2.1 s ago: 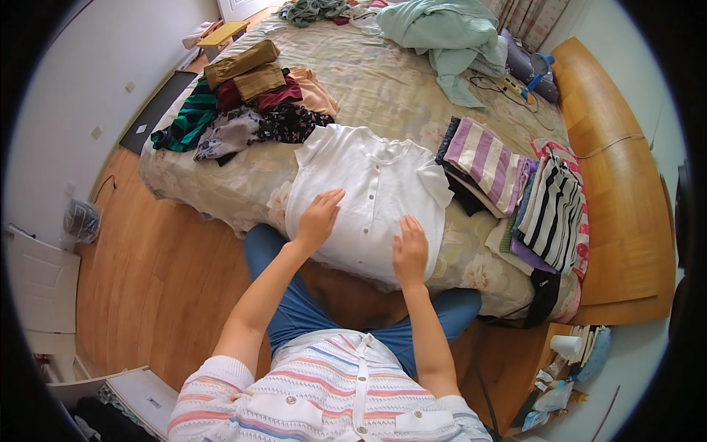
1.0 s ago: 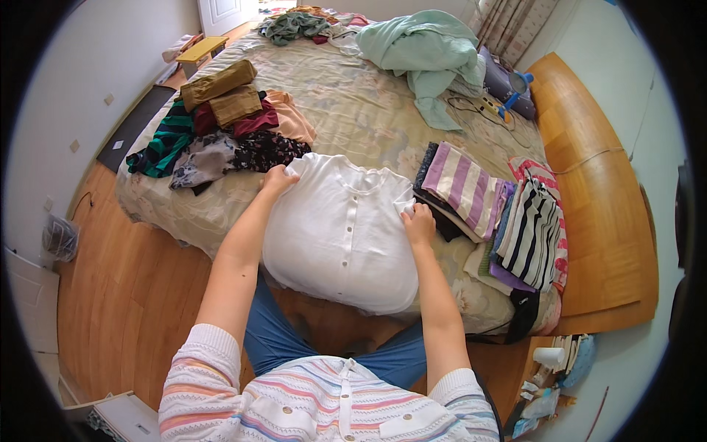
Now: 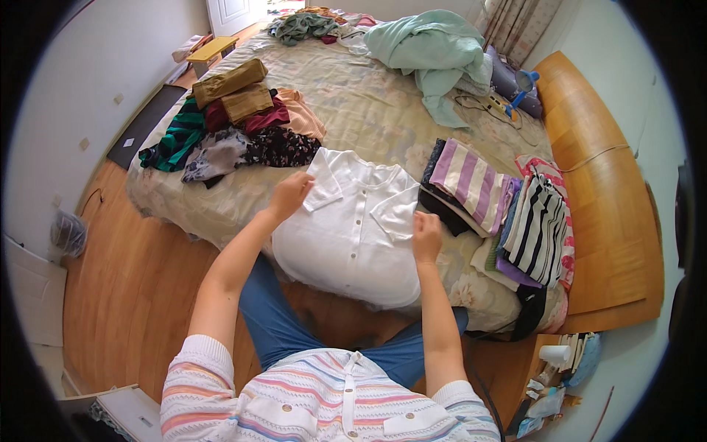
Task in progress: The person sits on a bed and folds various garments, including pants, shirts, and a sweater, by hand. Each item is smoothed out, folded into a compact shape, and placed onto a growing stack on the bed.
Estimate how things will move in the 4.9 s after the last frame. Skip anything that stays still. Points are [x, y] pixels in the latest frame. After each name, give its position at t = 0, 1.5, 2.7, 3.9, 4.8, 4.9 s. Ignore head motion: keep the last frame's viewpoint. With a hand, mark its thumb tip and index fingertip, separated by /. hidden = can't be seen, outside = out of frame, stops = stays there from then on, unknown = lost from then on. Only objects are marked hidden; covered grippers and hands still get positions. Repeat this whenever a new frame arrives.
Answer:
white button-up shirt: [353, 227] [347, 271] [353, 225] [347, 263] [351, 228] [348, 231]
left hand: [309, 185]/[308, 181] [252, 294]/[253, 294] [278, 235]/[271, 224] [277, 235]/[284, 237] [282, 214]/[281, 218] [280, 220]/[280, 223]
right hand: [418, 218]/[422, 214] [424, 338]/[421, 338] [429, 263]/[428, 266] [418, 278]/[411, 277] [416, 251]/[421, 252] [416, 259]/[422, 259]

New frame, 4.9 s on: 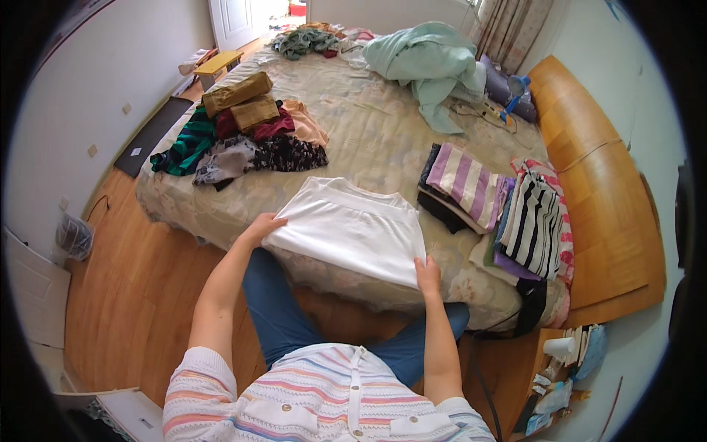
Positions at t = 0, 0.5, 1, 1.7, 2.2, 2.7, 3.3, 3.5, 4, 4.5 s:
white button-up shirt: [351, 230] [354, 228] [381, 224] [392, 235] [388, 238] [389, 240] [399, 255] [433, 209] [471, 183] [465, 178]
left hand: [287, 220]/[286, 224] [288, 226]/[283, 222] [397, 243]/[390, 232] [363, 272]/[368, 250] [359, 277]/[359, 254] [355, 268]/[352, 266] [371, 234]/[377, 229] [407, 192]/[411, 191] [460, 263]/[459, 260] [350, 243]/[354, 241]
right hand: [416, 256]/[423, 257] [342, 247]/[354, 228] [424, 252]/[406, 248] [411, 256]/[412, 250] [401, 225]/[416, 214] [408, 280]/[423, 272] [452, 230]/[437, 229] [473, 184]/[465, 183] [507, 167]/[518, 160] [449, 210]/[470, 193]

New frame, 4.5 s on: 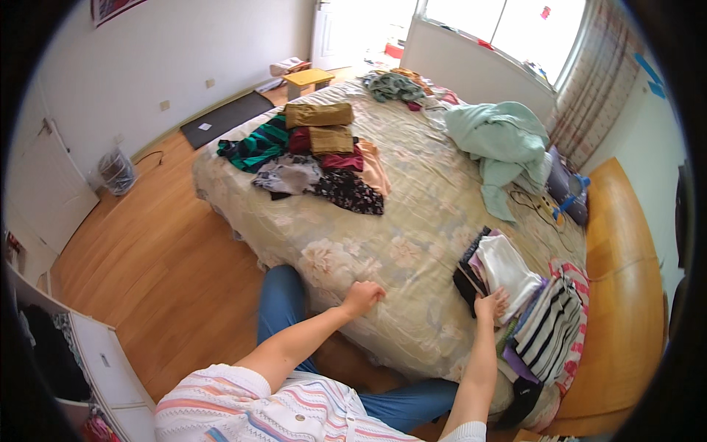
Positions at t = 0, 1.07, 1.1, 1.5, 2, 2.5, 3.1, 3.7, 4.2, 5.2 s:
black floral garment: [350, 192] [350, 192] [350, 192] [359, 191] [354, 227] [359, 247] [326, 174] [307, 159] stops
peach ribbed top: [373, 168] [373, 168] [373, 168] [373, 168] [373, 168] [373, 168] [373, 168] [376, 176] [395, 269] [412, 311]
left hand: [382, 295]/[385, 295] [348, 297]/[362, 286] [346, 289]/[359, 275] [361, 209]/[368, 196] [359, 280]/[360, 272] [396, 306]/[401, 286] [298, 160]/[300, 146] [380, 196]/[379, 189] [390, 322]/[384, 321] [365, 274]/[368, 254]
right hand: [481, 296]/[507, 285] [429, 300]/[436, 288] [428, 301]/[435, 289] [429, 300]/[435, 288] [426, 300]/[434, 289] [428, 300]/[434, 289] [425, 300]/[432, 289] [425, 299]/[431, 290] [426, 296]/[430, 291] [467, 341]/[490, 330]

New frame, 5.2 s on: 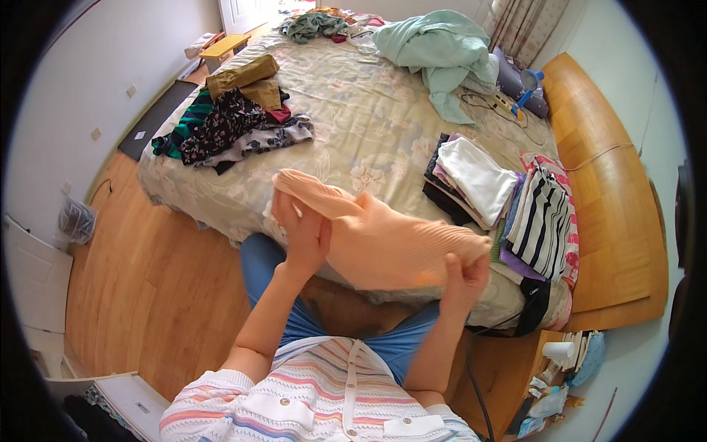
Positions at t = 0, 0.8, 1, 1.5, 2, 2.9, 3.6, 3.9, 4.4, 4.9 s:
peach ribbed top: [381, 240] [363, 204] [369, 216] [375, 215] [370, 223] [370, 226] [374, 238] [373, 241] [361, 256] [360, 201]
left hand: [321, 217]/[315, 195] [342, 118]/[350, 99] [306, 188]/[310, 178] [331, 221]/[325, 215] [300, 228]/[296, 231] [317, 231]/[324, 234] [298, 230]/[299, 230] [304, 259]/[312, 260] [273, 218]/[289, 205] [246, 131]/[270, 125]
right hand: [453, 254]/[474, 236] [455, 131]/[460, 125] [430, 200]/[432, 199] [394, 253]/[403, 258] [435, 284]/[430, 290] [428, 265]/[430, 270] [456, 276]/[455, 278] [437, 285]/[436, 282] [463, 255]/[453, 255] [507, 238]/[502, 227]

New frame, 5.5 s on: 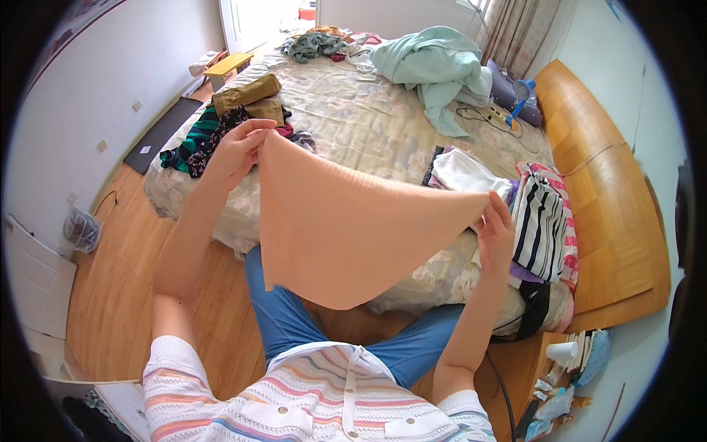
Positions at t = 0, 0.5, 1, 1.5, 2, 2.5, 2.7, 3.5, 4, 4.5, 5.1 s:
peach ribbed top: [351, 227] [374, 148] [359, 214] [354, 223] [356, 224] [359, 224] [375, 225] [390, 233] [403, 265] [471, 160] [471, 188]
left hand: [264, 127]/[273, 121] [283, 143]/[288, 139] [288, 220]/[285, 217] [289, 226]/[281, 224] [291, 226]/[281, 226] [298, 218]/[292, 219] [350, 206]/[343, 203] [364, 256]/[359, 252] [388, 228]/[393, 230] [487, 185]/[486, 185] [392, 269]/[396, 268]
right hand: [491, 208]/[491, 193] [466, 190]/[463, 182] [422, 258]/[427, 259] [411, 246]/[414, 241] [415, 239]/[424, 234] [415, 271]/[421, 275] [413, 269]/[416, 270] [399, 273]/[409, 271] [473, 237]/[460, 231] [528, 157]/[524, 161] [416, 231]/[421, 221]

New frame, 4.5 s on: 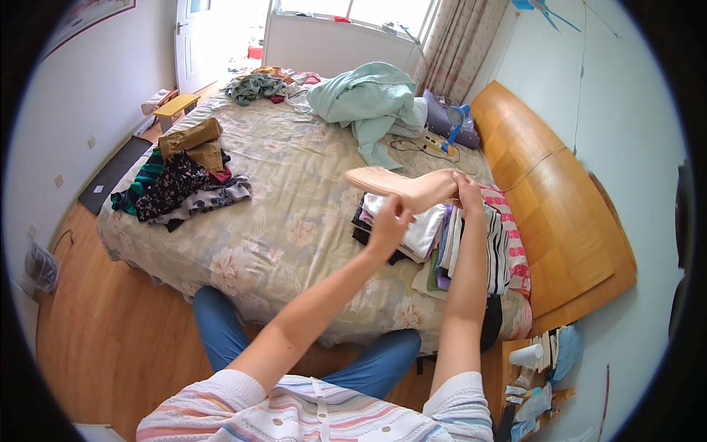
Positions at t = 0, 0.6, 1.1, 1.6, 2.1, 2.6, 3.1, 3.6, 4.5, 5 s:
black floral garment: [176, 185] [176, 185] [176, 185] [174, 184] [311, 230] [292, 238] [361, 285] [377, 285] [353, 285] [347, 284]
peach ribbed top: [407, 188] [411, 215] stops
left hand: [417, 211]/[417, 211] [337, 301]/[341, 301] [202, 242]/[206, 236] [178, 188]/[180, 188] [313, 320]/[318, 316] [261, 293]/[267, 289] [276, 289]/[279, 284] [312, 260]/[308, 249] [260, 263]/[263, 259] [257, 274]/[259, 256]
right hand: [463, 177]/[461, 182] [358, 263]/[362, 253] [328, 281]/[329, 267] [320, 281]/[321, 266] [350, 273]/[365, 263] [312, 286]/[304, 277] [403, 266]/[407, 253] [352, 279]/[363, 271] [365, 289]/[367, 283] [339, 298]/[349, 285]

